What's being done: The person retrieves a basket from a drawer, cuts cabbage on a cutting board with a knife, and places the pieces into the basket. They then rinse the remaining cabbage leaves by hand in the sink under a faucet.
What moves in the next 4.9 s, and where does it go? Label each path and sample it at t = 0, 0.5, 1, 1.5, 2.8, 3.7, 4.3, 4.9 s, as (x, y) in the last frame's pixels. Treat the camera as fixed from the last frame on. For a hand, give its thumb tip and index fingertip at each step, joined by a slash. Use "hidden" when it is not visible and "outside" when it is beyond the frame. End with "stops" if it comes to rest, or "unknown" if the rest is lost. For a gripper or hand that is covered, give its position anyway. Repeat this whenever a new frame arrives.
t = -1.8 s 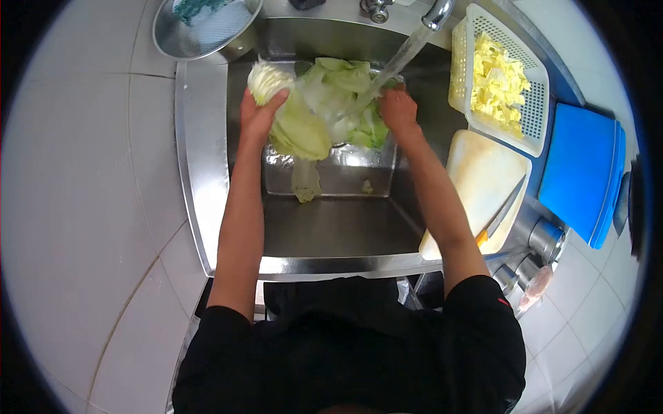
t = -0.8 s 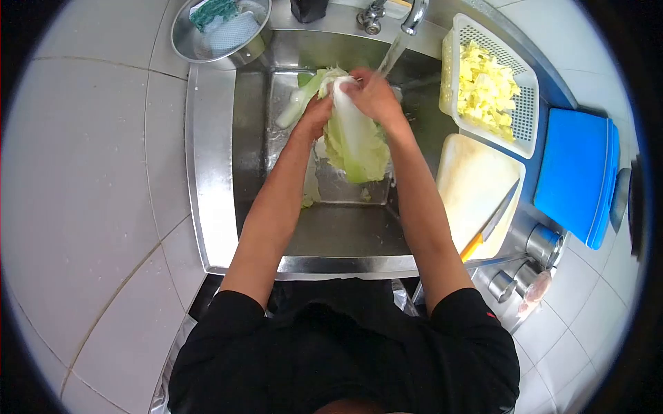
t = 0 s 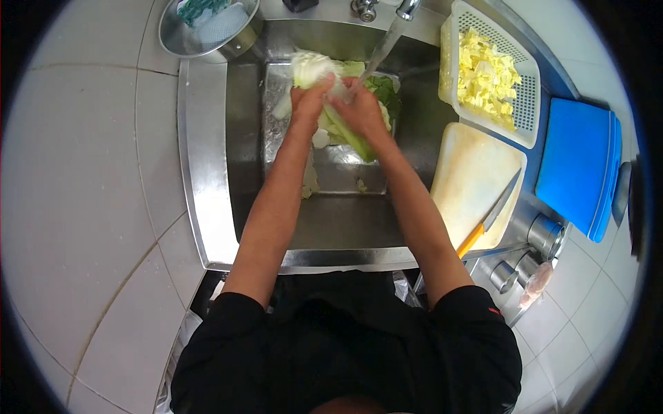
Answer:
thick bunch of napa cabbage leaves: (323, 95) (267, 118) (277, 137) (338, 110) (348, 119) (460, 194) (458, 191) (470, 215)
knife with orange handle: (491, 215) (491, 215) (491, 215) (491, 215) (491, 215) (483, 238) (473, 239) (501, 201)
metal faucet handle: (368, 13) (368, 13) (368, 13) (368, 13) (368, 11) (383, 24) stops
left hand: (334, 77)/(322, 71) (274, 106)/(247, 93) (281, 123)/(258, 110) (327, 83)/(330, 81) (362, 118)/(347, 74) (471, 199)/(483, 178) (470, 192)/(477, 176) (478, 219)/(498, 194)
right hand: (330, 92)/(344, 84) (316, 94)/(315, 88) (311, 101)/(313, 93) (335, 85)/(346, 86) (372, 25)/(358, 5) (478, 257)/(474, 256) (470, 267)/(469, 263) (495, 227)/(497, 225)

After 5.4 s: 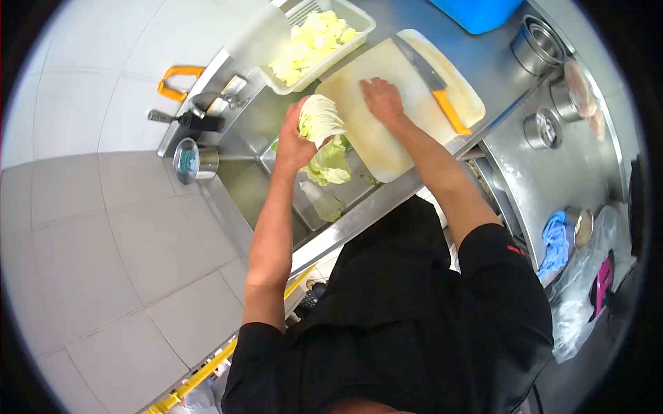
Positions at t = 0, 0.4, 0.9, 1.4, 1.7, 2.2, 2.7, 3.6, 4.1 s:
thick bunch of napa cabbage leaves: (342, 132) (342, 138) (373, 97) (390, 125) (381, 125) (366, 124) stops
knife with orange handle: (433, 83) (433, 83) (433, 83) (429, 78) (446, 126) (427, 157) (414, 149) (406, 153) (410, 160)
white cabbage stem trimmings: (434, 148) (459, 190) (480, 224) hidden hidden hidden hidden hidden hidden
right hand: (366, 92)/(368, 77) (455, 194)/(455, 179) (473, 226)/(478, 221) (443, 108)/(449, 92) (449, 136)/(451, 138) (439, 178)/(440, 171) (420, 167)/(422, 164) (415, 173)/(417, 169) (422, 177)/(424, 174)

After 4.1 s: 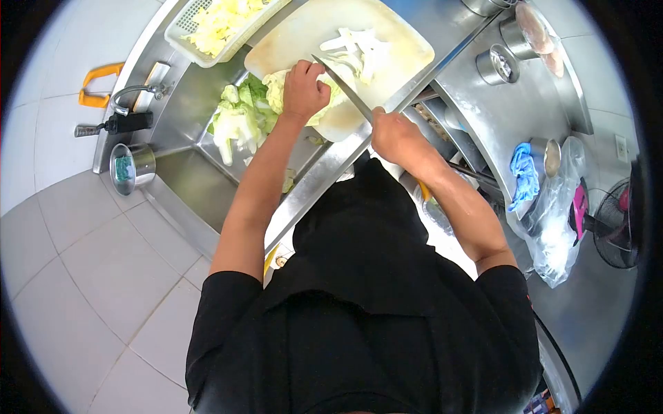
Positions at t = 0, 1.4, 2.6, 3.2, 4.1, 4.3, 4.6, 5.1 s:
thick bunch of napa cabbage leaves: (306, 85) (329, 80) (342, 77) (330, 77) (334, 73) (334, 73) (334, 73) (341, 60)
knife with orange handle: (364, 110) (354, 89) (357, 98) (344, 105) (332, 114) (332, 114) (335, 112) (405, 24)
left hand: (318, 79)/(322, 69) (312, 79)/(301, 63) (321, 83)/(319, 69) (303, 94)/(298, 80) (311, 109)/(302, 102) (311, 111)/(305, 105) (309, 110)/(300, 104) (331, 73)/(300, 74)
right hand: (382, 124)/(383, 121) (367, 100)/(372, 99) (374, 108)/(373, 105) (362, 115)/(365, 113) (354, 128)/(356, 125) (355, 128)/(356, 124) (355, 123)/(356, 117) (414, 34)/(418, 32)

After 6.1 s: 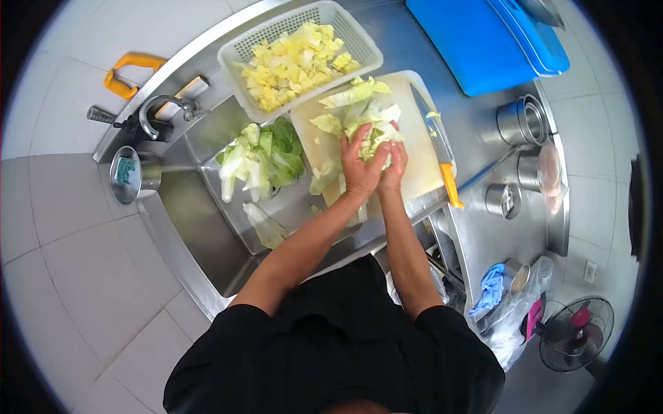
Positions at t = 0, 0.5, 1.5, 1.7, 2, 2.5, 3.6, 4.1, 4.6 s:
thick bunch of napa cabbage leaves: (367, 124) (293, 58) stops
knife with orange handle: (439, 147) (439, 147) (439, 147) (439, 147) (439, 147) (439, 147) (447, 146) (443, 160) (438, 174)
left hand: (384, 142)/(367, 122) (321, 133)/(279, 104) (309, 154)/(304, 140) (282, 145)/(290, 131) (259, 38)/(255, 32) (306, 170)/(319, 168) (197, 126)/(209, 126) (183, 111)/(199, 104) (203, 177)/(201, 169)
right hand: (390, 137)/(383, 124) (386, 58)/(391, 63) (317, 151)/(313, 136) (296, 140)/(288, 129) (285, 30)/(282, 17) (326, 187)/(329, 175) (449, 102)/(454, 101) (397, 50)/(406, 37) (251, 179)/(248, 176)

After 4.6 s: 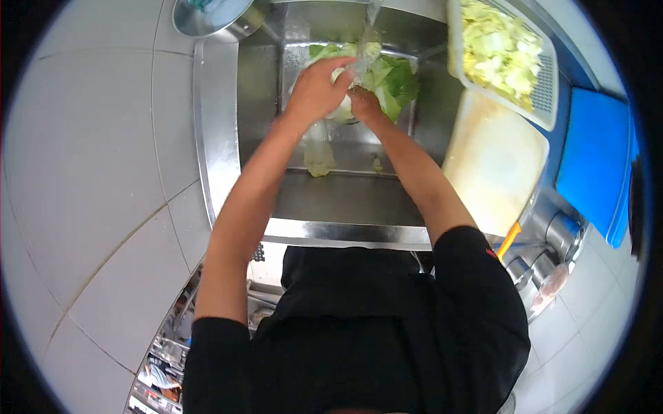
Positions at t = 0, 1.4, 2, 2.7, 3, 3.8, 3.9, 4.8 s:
small bunch of napa cabbage leaves: hidden (371, 48) (275, 103) (318, 112) (292, 108) (317, 64) (333, 69) (351, 80)
left hand: (352, 73)/(348, 59) (382, 52)/(375, 43) (279, 87)/(277, 82) (311, 89)/(309, 90) (285, 89)/(285, 86) (306, 42)/(314, 43) (327, 42)/(338, 46) (345, 53)/(354, 53)
right hand: (353, 99)/(349, 93) (358, 102)/(361, 87) (321, 109)/(326, 105) (349, 85)/(353, 81) (356, 88)/(365, 78) (338, 70)/(340, 72) (336, 71)/(347, 72) (338, 46)/(348, 34)

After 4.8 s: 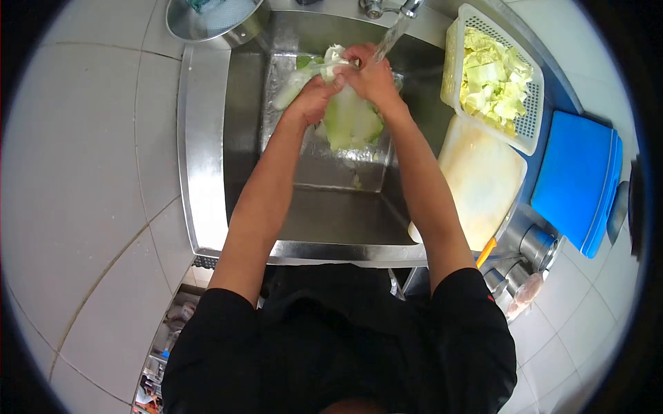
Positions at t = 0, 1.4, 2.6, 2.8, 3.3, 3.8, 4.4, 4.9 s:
small bunch of napa cabbage leaves: (346, 101) (272, 124) (285, 126) (271, 125) (326, 123) (309, 110) (278, 128) (280, 141)
left hand: (344, 73)/(350, 73) (266, 106)/(263, 98) (282, 109)/(276, 102) (271, 114)/(265, 108) (323, 80)/(325, 83) (304, 90)/(299, 90) (267, 104)/(265, 106) (268, 116)/(266, 116)
right hand: (338, 65)/(348, 53) (332, 102)/(328, 91) (338, 104)/(335, 96) (324, 109)/(316, 101) (331, 86)/(335, 81) (341, 84)/(341, 78) (313, 99)/(312, 89) (308, 96)/(312, 89)

